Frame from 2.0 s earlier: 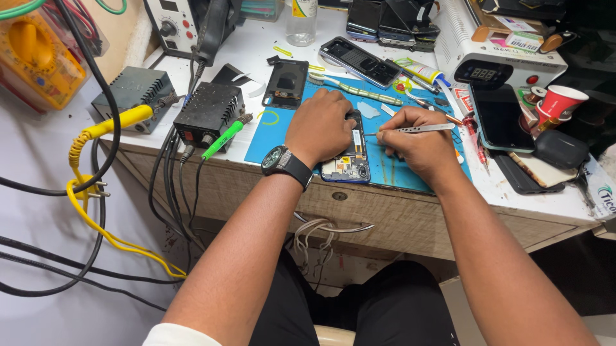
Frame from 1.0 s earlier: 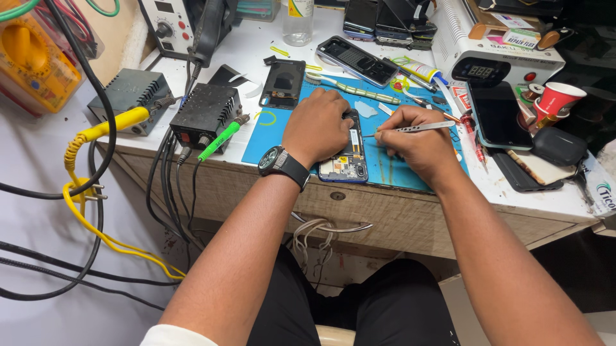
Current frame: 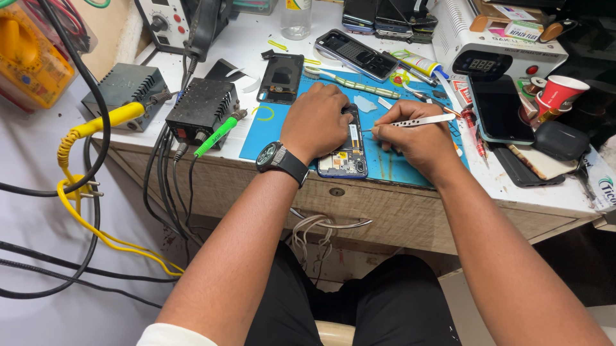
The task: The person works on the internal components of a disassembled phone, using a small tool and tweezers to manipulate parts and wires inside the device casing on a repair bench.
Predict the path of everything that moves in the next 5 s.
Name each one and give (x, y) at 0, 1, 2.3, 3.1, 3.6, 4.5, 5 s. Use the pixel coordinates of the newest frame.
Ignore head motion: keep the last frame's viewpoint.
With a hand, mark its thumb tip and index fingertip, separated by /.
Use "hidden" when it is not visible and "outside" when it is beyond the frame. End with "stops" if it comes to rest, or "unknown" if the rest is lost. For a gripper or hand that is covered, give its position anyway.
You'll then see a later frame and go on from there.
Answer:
perforated metal tweezers: (411, 123) (408, 122) (408, 118) (409, 116) (405, 115) (410, 113) (406, 111)
right hand: (376, 131)/(378, 131) (374, 129)/(375, 127) (374, 125)/(374, 124) (375, 127)/(375, 127) (371, 122)/(372, 121) stops

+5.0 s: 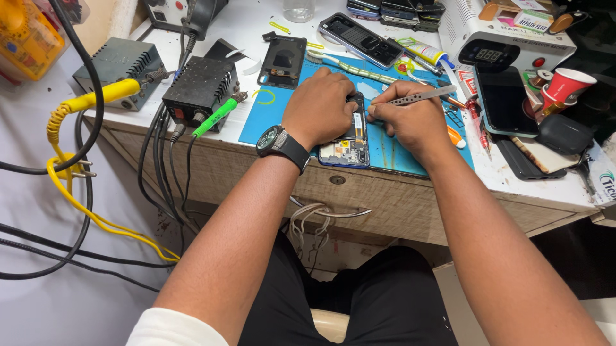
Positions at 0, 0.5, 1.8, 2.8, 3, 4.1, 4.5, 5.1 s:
perforated metal tweezers: (411, 99) (405, 100) (427, 99) (416, 103) (416, 103) (408, 98) (416, 99) (406, 102)
left hand: (352, 106)/(351, 97) (353, 106)/(350, 98) (357, 106)/(361, 110) (341, 75)/(344, 79) (341, 73)/(344, 77) (353, 101)/(355, 98) stops
right hand: (372, 110)/(374, 108) (368, 107)/(372, 106) (396, 83)/(391, 90) (381, 108)/(386, 108) (381, 108)/(386, 107) (375, 102)/(381, 103) (384, 104)/(385, 108) (377, 101)/(379, 104)

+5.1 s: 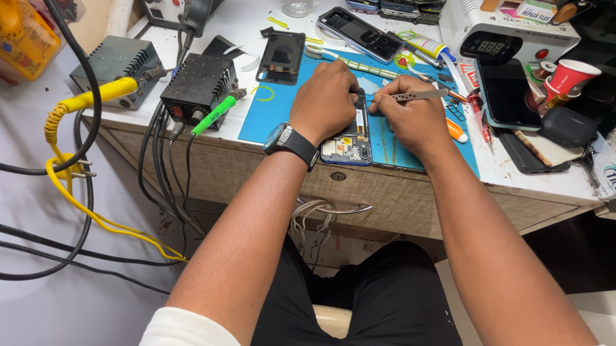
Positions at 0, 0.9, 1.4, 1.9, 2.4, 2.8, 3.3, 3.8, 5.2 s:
perforated metal tweezers: (405, 97) (415, 101) (419, 100) (417, 95) stops

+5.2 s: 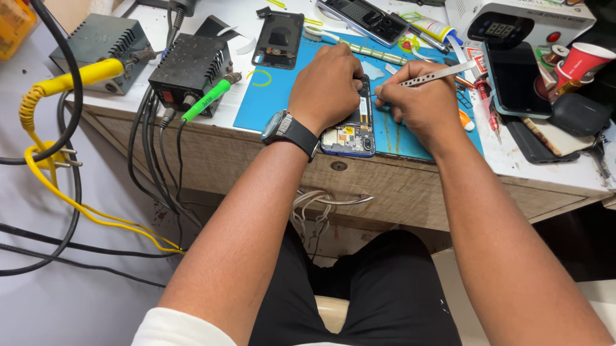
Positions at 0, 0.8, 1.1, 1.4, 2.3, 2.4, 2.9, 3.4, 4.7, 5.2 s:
perforated metal tweezers: (425, 79) (428, 79) (428, 64) (428, 78) (419, 77) (425, 78) (424, 76) (421, 76) stops
left hand: (356, 85)/(358, 84) (358, 84)/(357, 81) (360, 72)/(361, 72) (358, 83)/(359, 79) stops
right hand: (380, 92)/(387, 92) (379, 89)/(386, 89) (380, 77)/(388, 78) (377, 88)/(386, 87) (375, 86)/(382, 89) (377, 87)/(385, 89) (375, 86)/(383, 90) (373, 81)/(382, 88) (378, 76)/(385, 80) (372, 78)/(381, 86)

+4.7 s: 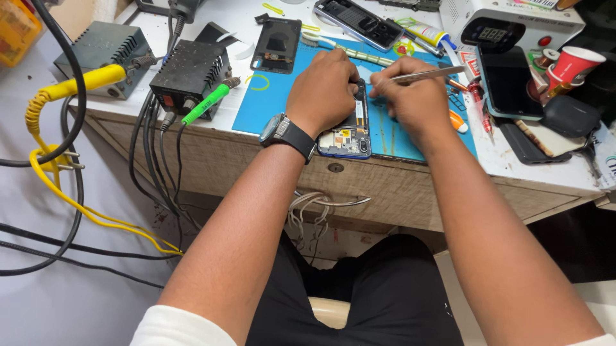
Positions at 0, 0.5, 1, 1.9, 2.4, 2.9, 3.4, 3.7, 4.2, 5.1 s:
perforated metal tweezers: (415, 77) (414, 77) (408, 76) (409, 78) (410, 77) (405, 76) (426, 76) stops
left hand: (351, 87)/(353, 85) (352, 88)/(352, 86) (352, 88)/(353, 86) (352, 88)/(352, 86) (351, 90)/(351, 88) (351, 89)/(352, 85) (353, 89)/(356, 82) (366, 94)/(365, 89) (364, 88)/(362, 80) (383, 119)/(364, 124)
right hand: (373, 81)/(380, 86) (368, 83)/(377, 91) (368, 84)/(376, 90) (368, 83)/(377, 92) (368, 83)/(376, 91) (368, 78)/(375, 85) (390, 77)/(388, 75) (399, 72)/(407, 71) stops

